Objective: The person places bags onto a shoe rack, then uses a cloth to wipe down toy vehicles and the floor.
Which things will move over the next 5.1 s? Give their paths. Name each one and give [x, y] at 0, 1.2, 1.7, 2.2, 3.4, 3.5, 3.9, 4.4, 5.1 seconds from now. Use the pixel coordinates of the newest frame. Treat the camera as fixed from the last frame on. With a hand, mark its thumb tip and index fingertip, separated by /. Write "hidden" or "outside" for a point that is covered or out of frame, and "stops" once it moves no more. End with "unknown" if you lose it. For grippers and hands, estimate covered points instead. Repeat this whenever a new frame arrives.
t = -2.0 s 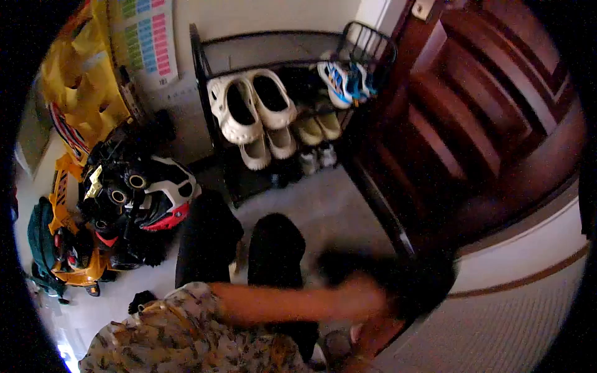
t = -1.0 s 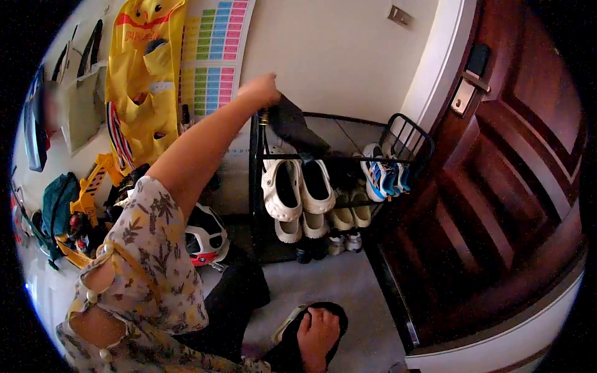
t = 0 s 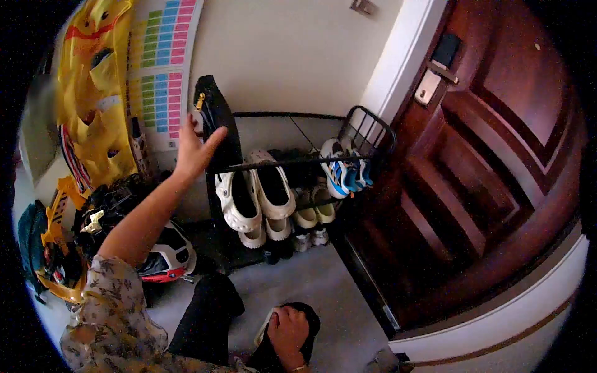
black handbag with gold chain: hidden [117, 351] [117, 351] [117, 351] [91, 331] [84, 324] [158, 351] [215, 350] [328, 305]
beige handbag with metal ring handles: hidden [147, 357] [147, 357] [147, 357] [127, 362] [125, 369] outside [186, 367] [185, 352]
left hand: [221, 131]/[194, 114] [89, 263]/[88, 264] [158, 361]/[160, 364] [138, 369]/outside [94, 359]/[93, 350] [86, 360]/[85, 347] [109, 368]/[117, 360] [163, 344]/[175, 334] [157, 330]/[157, 323]
right hand: [277, 315]/[280, 309] [304, 240]/[303, 240] [292, 255]/[291, 263] [292, 262]/[291, 271] [227, 287]/[229, 275] [204, 299]/[207, 276] [221, 360]/[224, 321] [263, 372]/[269, 354] [405, 311]/[417, 293]

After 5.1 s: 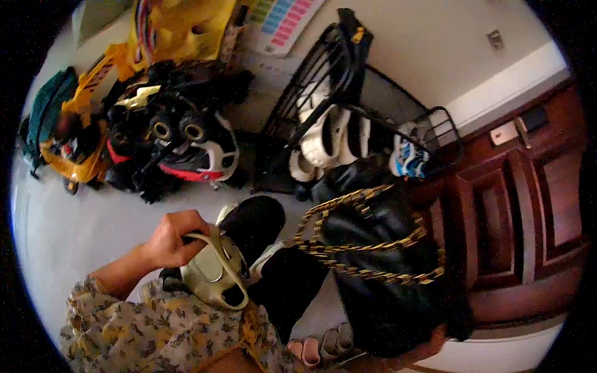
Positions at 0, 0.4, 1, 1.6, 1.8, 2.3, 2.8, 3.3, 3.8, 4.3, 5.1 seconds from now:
black handbag with gold chain: [382, 266] [490, 151] [384, 59] [389, 75] [383, 80] [384, 74] stops
beige handbag with metal ring handles: [213, 270] [214, 263] [206, 235] [206, 225] [203, 225] [202, 227] [272, 179] [295, 241] [455, 173] [429, 101] [423, 80]
left hand: [200, 243]/[206, 235] [206, 231]/[209, 225] [192, 214]/[197, 210] [190, 227]/[194, 204] [190, 235]/[197, 210] [196, 210]/[200, 197] [269, 128]/[288, 109] [330, 184]/[343, 172] [202, 190]/[214, 161] [174, 158]/[176, 151] [160, 164]/[162, 156]
right hand: [435, 296]/[441, 287] [536, 153]/[531, 153] [405, 52]/[409, 57] [404, 93]/[427, 85] [401, 104]/[412, 97] [406, 81]/[420, 70] [344, 265]/[384, 183] [358, 263]/[357, 240] [499, 205]/[491, 193] [420, 102]/[425, 104] [423, 103]/[425, 100]

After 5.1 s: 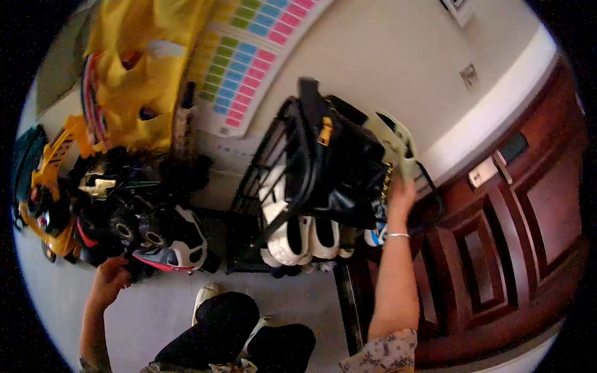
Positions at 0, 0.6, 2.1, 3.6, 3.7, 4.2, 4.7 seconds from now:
beige handbag with metal ring handles: [394, 145] [399, 165] [340, 358] [439, 303] [462, 241] [378, 165] [389, 167]
left hand: [126, 275]/[126, 265] [108, 270]/[107, 264] [319, 352]/[331, 335] [438, 291]/[449, 253] [455, 225]/[457, 195] [368, 132]/[372, 126] [426, 135]/[406, 122]
right hand: [396, 177]/[398, 171] [399, 183]/[401, 183] [380, 372]/[384, 361] [334, 347]/[334, 344] [318, 345]/[324, 343] [314, 335]/[319, 332] [322, 335]/[324, 334]

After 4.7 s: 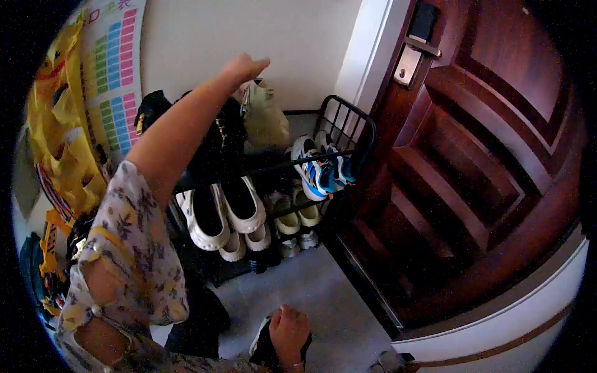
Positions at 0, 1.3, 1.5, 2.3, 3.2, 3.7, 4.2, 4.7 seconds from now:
black folding umbrella with extended shaft: hidden [100, 311] [100, 310] hidden [122, 321] [64, 233] [186, 57] [224, 89]
left hand: [270, 60]/[253, 64] [77, 271]/[76, 269] [79, 291]/[79, 292] unknown
right hand: [280, 313]/[283, 312] [254, 322]/[259, 321] [258, 322]/[264, 320] outside/[109, 345] [155, 320]/[157, 332] [141, 279]/[134, 242] [262, 319]/[267, 312] [261, 307]/[265, 303]

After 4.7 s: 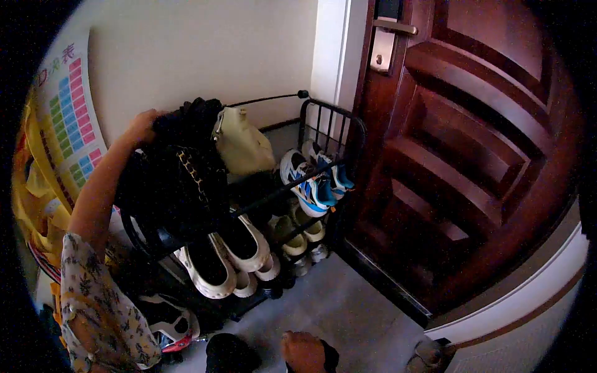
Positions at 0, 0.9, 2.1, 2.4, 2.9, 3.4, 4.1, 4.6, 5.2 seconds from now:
navy blue folding umbrella: hidden hidden outside outside outside [322, 146] [290, 130] [282, 138] [282, 138]
left hand: [157, 129]/[166, 114] [166, 131]/[173, 101] [223, 339]/[225, 328] [226, 348]/[230, 338] [256, 356]/[257, 343] [258, 340]/[261, 326] [256, 332]/[258, 314] [258, 338]/[268, 318] [236, 346]/[231, 336]
right hand: [288, 343]/[291, 336] [291, 347]/[295, 344] outside outside outside [361, 212]/[365, 214] [298, 151]/[310, 149] [292, 332]/[296, 319] [266, 372]/[274, 360]

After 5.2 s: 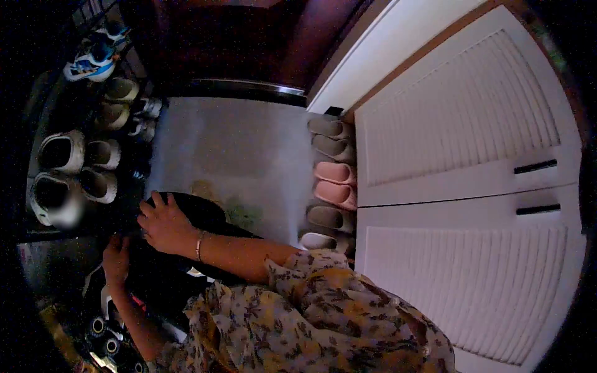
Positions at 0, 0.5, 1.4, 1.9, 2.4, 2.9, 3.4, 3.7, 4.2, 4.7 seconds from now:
light green cloth: [243, 214] [243, 214] [243, 214] [243, 214] [237, 210] [240, 208] [182, 182] [89, 255] [114, 337] [195, 372]
left hand: [126, 240]/[120, 236] [134, 252]/[127, 252] [155, 267]/[146, 256] [135, 272]/[120, 261] [132, 273]/[118, 265] [157, 322]/[140, 316] outside outside outside outside
right hand: [150, 236]/[145, 219] [150, 241]/[141, 229] [150, 232]/[144, 220] [268, 235]/[265, 236] [241, 216]/[238, 207] [235, 203]/[233, 197] [183, 164]/[176, 166] [86, 227]/[77, 236] [90, 325]/[98, 336] [195, 371]/outside

